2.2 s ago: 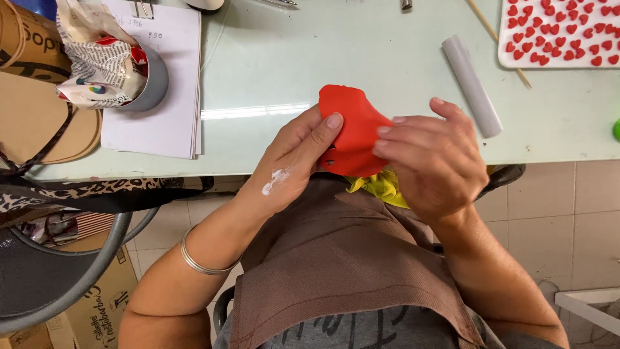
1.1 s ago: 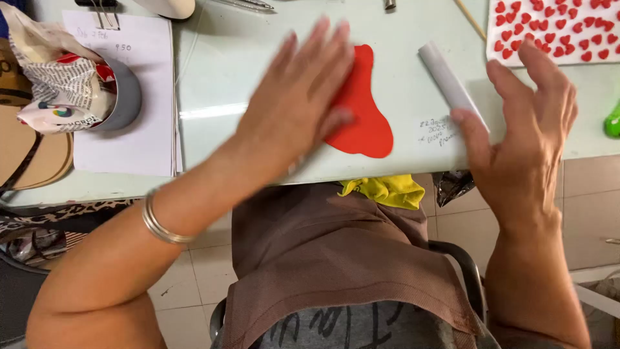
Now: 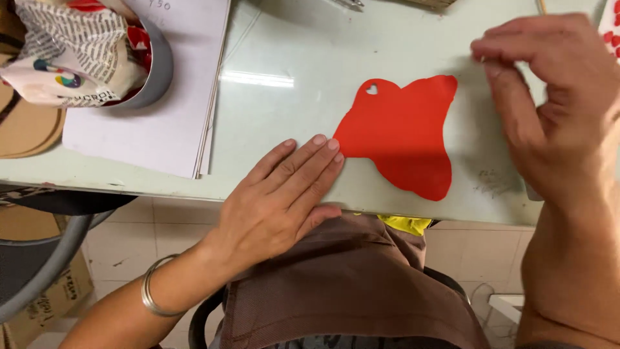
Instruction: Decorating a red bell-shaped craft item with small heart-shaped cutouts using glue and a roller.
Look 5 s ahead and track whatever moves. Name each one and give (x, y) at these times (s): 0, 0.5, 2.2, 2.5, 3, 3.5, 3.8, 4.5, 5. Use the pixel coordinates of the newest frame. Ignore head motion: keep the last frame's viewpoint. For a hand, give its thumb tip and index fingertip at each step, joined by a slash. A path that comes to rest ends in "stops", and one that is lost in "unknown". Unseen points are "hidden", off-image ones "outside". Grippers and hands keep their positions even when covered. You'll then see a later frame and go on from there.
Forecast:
red clay sheet: (405, 134) (405, 134) (405, 134) (405, 134) (405, 134) (405, 134) (405, 134) (415, 138) (399, 148)
gray tube roller: (532, 189) (532, 189) (375, 142) (392, 178) (408, 225) (475, 210) (486, 227) outside outside
left hand: (341, 208)/(340, 159) (333, 206)/(335, 180) (342, 120)/(332, 65) (349, 176)/(354, 129) (349, 234)/(371, 212) (402, 192)/(419, 148) (390, 211)/(421, 187) (387, 111)/(382, 87) (385, 112)/(397, 94)
right hand: (489, 56)/(479, 45) (562, 125)/(529, 103) (407, 94)/(410, 42) (412, 153)/(408, 97) (423, 203)/(417, 172) (468, 174)/(472, 136) (474, 198)/(467, 167) (513, 138)/(549, 105) (423, 108)/(427, 80)

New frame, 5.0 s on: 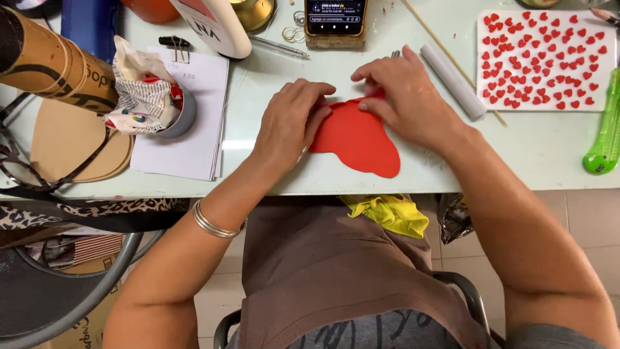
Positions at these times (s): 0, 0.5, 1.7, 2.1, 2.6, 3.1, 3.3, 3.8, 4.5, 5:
red clay sheet: (354, 136) (360, 140) (360, 120) stops
gray tube roller: (452, 81) (452, 81) (452, 81) (452, 81) (452, 81) (452, 81) (452, 81) (452, 81) (452, 81) (397, 71)
small metal heart cutter: (395, 55) (395, 55) (395, 55) (405, 50) hidden hidden hidden (331, 146) hidden hidden
left hand: (328, 105)/(331, 92) (339, 132)/(341, 111) (329, 192)/(323, 177) (322, 173)/(320, 127) (329, 184)/(336, 151) (338, 193)/(339, 162) (332, 193)/(331, 167) (316, 175)/(320, 149) (317, 179)/(315, 157) (281, 150)/(282, 135)
right hand: (361, 103)/(356, 84) (379, 107)/(371, 108) (406, 64)/(394, 43) (402, 46)/(403, 44) (404, 47)/(404, 36) unknown

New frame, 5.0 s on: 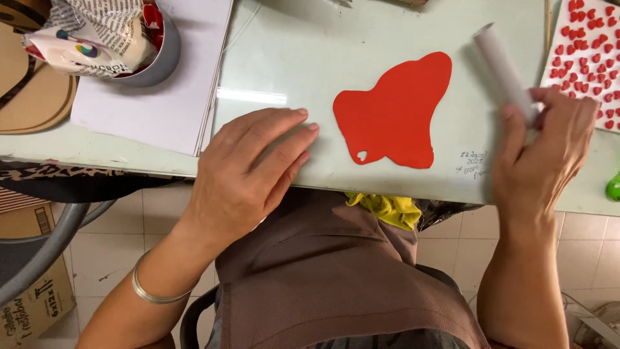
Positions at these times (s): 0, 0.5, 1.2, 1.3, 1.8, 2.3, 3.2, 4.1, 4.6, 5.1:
gray tube roller: (506, 76) (378, 146) (497, 73) (494, 72) (507, 58) stops
small metal heart cutter: hidden hidden hidden hidden hidden (350, 147) (377, 142) hidden hidden hidden
left hand: (305, 148)/(312, 130) (339, 161)/(357, 120) (357, 184)/(365, 136) (358, 184)/(365, 141) (341, 180)/(343, 147) (336, 177)/(339, 145) (332, 171)/(337, 146) outside unknown
right hand: (503, 107)/(522, 104) (395, 161)/(399, 139) (506, 102)/(524, 96) (508, 98)/(526, 89) (410, 146)/(395, 131) (373, 140)/(369, 151) (384, 145)/(417, 135) outside/(545, 334) outside/(442, 344) outside

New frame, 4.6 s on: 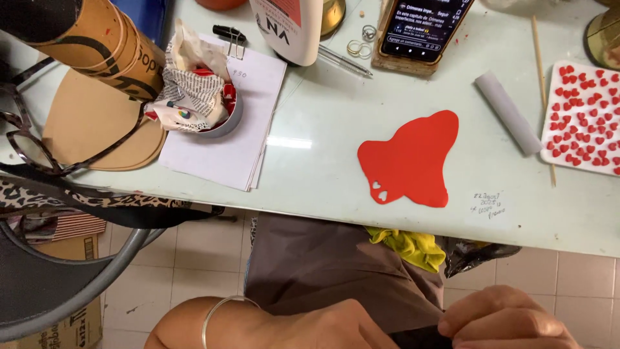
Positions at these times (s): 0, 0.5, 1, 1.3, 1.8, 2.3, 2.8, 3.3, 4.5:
small metal heart cutter: hidden hidden (399, 234) (414, 214) (407, 212) (461, 214) (513, 215) hidden hidden
white tray of red hearts: (584, 118) (584, 118) (584, 118) (584, 118) (584, 118) (584, 118) (584, 118) (584, 118) (599, 122)
tiny red clay heart: hidden hidden hidden (398, 214) (397, 221) (398, 209) (511, 148) (598, 101) hidden
right hand: outside outside (407, 243)/(412, 227) (426, 216)/(413, 203) (420, 214)/(406, 203) (395, 217)/(404, 201) (466, 195)/(466, 195) (604, 99)/(601, 96) outside

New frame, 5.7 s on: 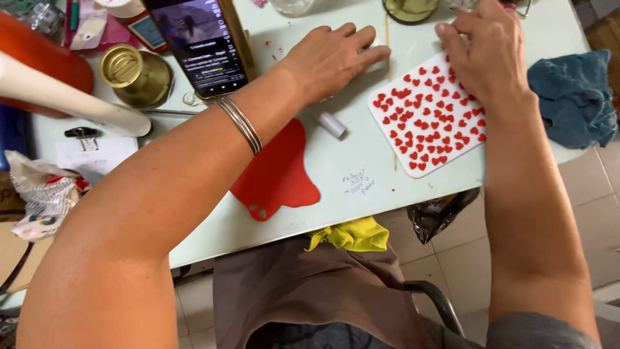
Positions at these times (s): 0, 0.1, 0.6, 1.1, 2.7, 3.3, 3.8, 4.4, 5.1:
red clay sheet: (278, 176) (278, 176) (278, 176) (278, 176) (278, 176) (281, 167) (287, 167) (283, 168) (268, 166)
white tray of red hearts: (433, 114) (433, 113) (443, 100) (443, 100) (361, 133) (343, 86) (333, 77) (330, 85) (330, 91)
wooden skewer: (388, 78) (391, 73) (394, 26) (351, 41) stops
green utility knife: hidden hidden (521, 108) (522, 101) (442, 69) stops
left hand: (363, 64)/(381, 53) (366, 64)/(386, 62) (325, 50)/(344, 30) (340, 94)/(337, 74) unknown
right hand: (442, 24)/(451, 26) (442, 24)/(453, 35) (482, 135)/(513, 113) (524, 120)/(535, 117) (404, 176)/(432, 127) (379, 127)/(412, 93) (369, 113)/(401, 84) (378, 131)/(398, 116) (382, 117)/(383, 106)

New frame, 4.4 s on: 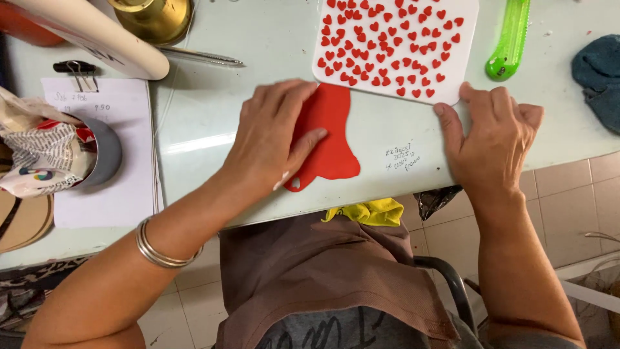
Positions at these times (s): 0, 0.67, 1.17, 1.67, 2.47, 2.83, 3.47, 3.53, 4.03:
red clay sheet: (325, 138) (308, 134) stops
small metal heart cutter: hidden hidden hidden hidden (268, 170) (264, 170) (264, 172) (265, 171) (285, 136)
white tray of red hearts: (394, 44) (403, 52) (398, 42) (407, 39) (348, 67) stops
left hand: (324, 129)/(315, 84) (361, 51)/outside (345, 53)/outside (335, 36)/(336, 10) (260, 154)/(293, 97) (262, 157)/(295, 94) (260, 156)/(294, 95) (262, 155)/(294, 93) (266, 143)/(284, 86)
right hand: (439, 105)/(462, 90) (455, 89)/(460, 76) unknown

